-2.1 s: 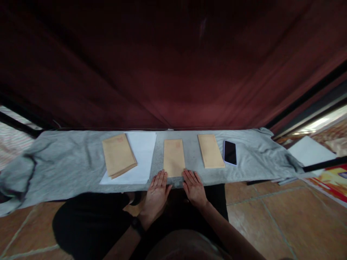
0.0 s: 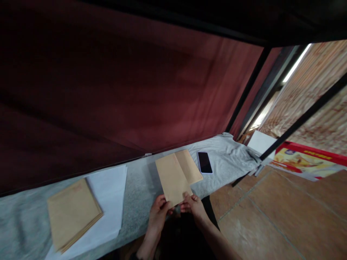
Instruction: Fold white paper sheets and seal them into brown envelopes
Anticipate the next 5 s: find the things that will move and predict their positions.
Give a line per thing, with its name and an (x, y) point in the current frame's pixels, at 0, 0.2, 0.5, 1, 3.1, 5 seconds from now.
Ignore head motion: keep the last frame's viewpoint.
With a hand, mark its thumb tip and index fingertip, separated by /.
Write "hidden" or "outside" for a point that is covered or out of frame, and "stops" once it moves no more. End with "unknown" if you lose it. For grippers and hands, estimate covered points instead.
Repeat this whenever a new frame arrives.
brown envelope: (173, 179) (180, 175) (184, 171) (188, 167) (187, 166) (186, 169)
left hand: (173, 201)/(170, 198) (179, 197)/(176, 194) (184, 189)/(181, 187) (180, 192)/(178, 191) (183, 183)/(181, 176) (176, 187)/(176, 175)
right hand: (186, 191)/(184, 200) (191, 187)/(188, 197) (195, 182)/(193, 192) (197, 174)/(198, 182) (200, 173)/(198, 175) unknown

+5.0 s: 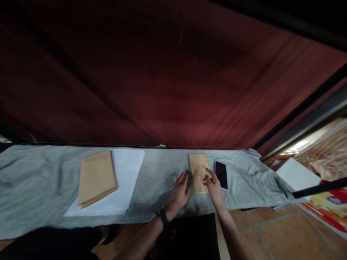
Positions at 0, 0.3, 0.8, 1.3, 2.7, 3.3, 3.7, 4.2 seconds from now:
left hand: (186, 189)/(188, 177) (145, 200)/(146, 186) (98, 194)/(83, 188) unknown

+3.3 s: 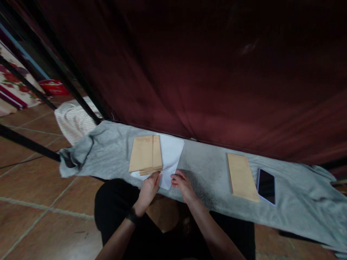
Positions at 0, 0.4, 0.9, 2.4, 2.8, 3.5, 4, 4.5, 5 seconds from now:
white paper sheet: (166, 160) (166, 156) (166, 160) (203, 172) stops
left hand: (160, 176)/(163, 175) (160, 175)/(157, 180) (162, 180)/(162, 176) (198, 187)/(202, 179) (202, 185)/(203, 178) (198, 169)/(195, 159) (195, 172)/(194, 161) (195, 172)/(193, 161) (199, 178)/(199, 167)
right hand: (174, 176)/(174, 172) (177, 168)/(176, 165) (171, 162)/(172, 167) (221, 181)/(218, 180) (221, 181)/(220, 176) (209, 168)/(212, 161) (197, 161)/(197, 153) (206, 162)/(210, 155) (212, 192)/(214, 180)

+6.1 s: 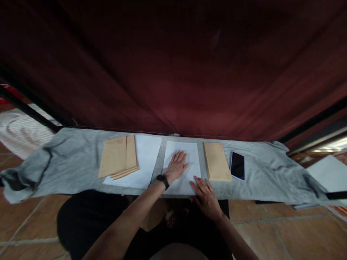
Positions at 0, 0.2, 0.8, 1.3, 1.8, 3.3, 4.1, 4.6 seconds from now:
white paper sheet: (181, 166) (181, 166) (181, 166) (178, 178) (178, 170) (178, 164) stops
left hand: (187, 165)/(185, 156) (181, 156)/(179, 148) (163, 189)/(173, 179) (158, 201)/(165, 200) (161, 185)/(161, 187) (163, 161)/(160, 162) stops
right hand: (195, 196)/(191, 184) (195, 196)/(191, 183) (198, 192)/(191, 184) (203, 202)/(195, 197) (199, 187)/(195, 187) (193, 162)/(195, 165) (187, 162)/(189, 155) (180, 168)/(181, 159)

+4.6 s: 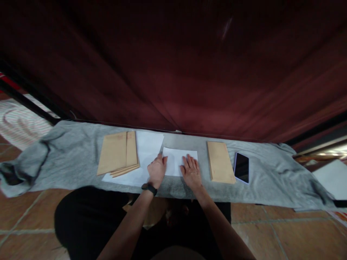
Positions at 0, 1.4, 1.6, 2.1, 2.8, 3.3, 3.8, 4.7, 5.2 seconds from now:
left hand: (165, 158)/(161, 158) (178, 167)/(178, 157) (177, 166)/(175, 156) (183, 164)/(181, 154) (173, 167)/(170, 157) (173, 169)/(171, 158) (173, 168)/(170, 157) (183, 162)/(181, 153) (179, 162)/(173, 152)
right hand: (182, 167)/(184, 158) (182, 161)/(184, 153) (187, 163)/(190, 154) (191, 165)/(194, 155) (191, 165)/(194, 155) (175, 166)/(176, 157) (186, 167)/(189, 157) (189, 168)/(193, 158) (189, 168)/(193, 158)

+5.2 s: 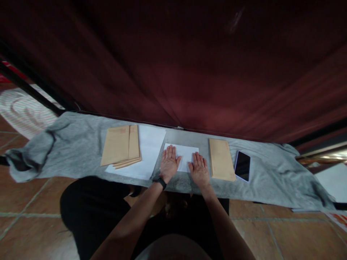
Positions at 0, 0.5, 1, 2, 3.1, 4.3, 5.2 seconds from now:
white paper sheet: (181, 158) (181, 158) (181, 158) (181, 158) (186, 149) (183, 164) (183, 164)
right hand: (190, 164)/(194, 154) (190, 164)/(194, 154) (189, 164)/(192, 154) (190, 171)/(195, 161) (207, 162)/(204, 157) (192, 170)/(189, 164) (180, 161)/(181, 153)

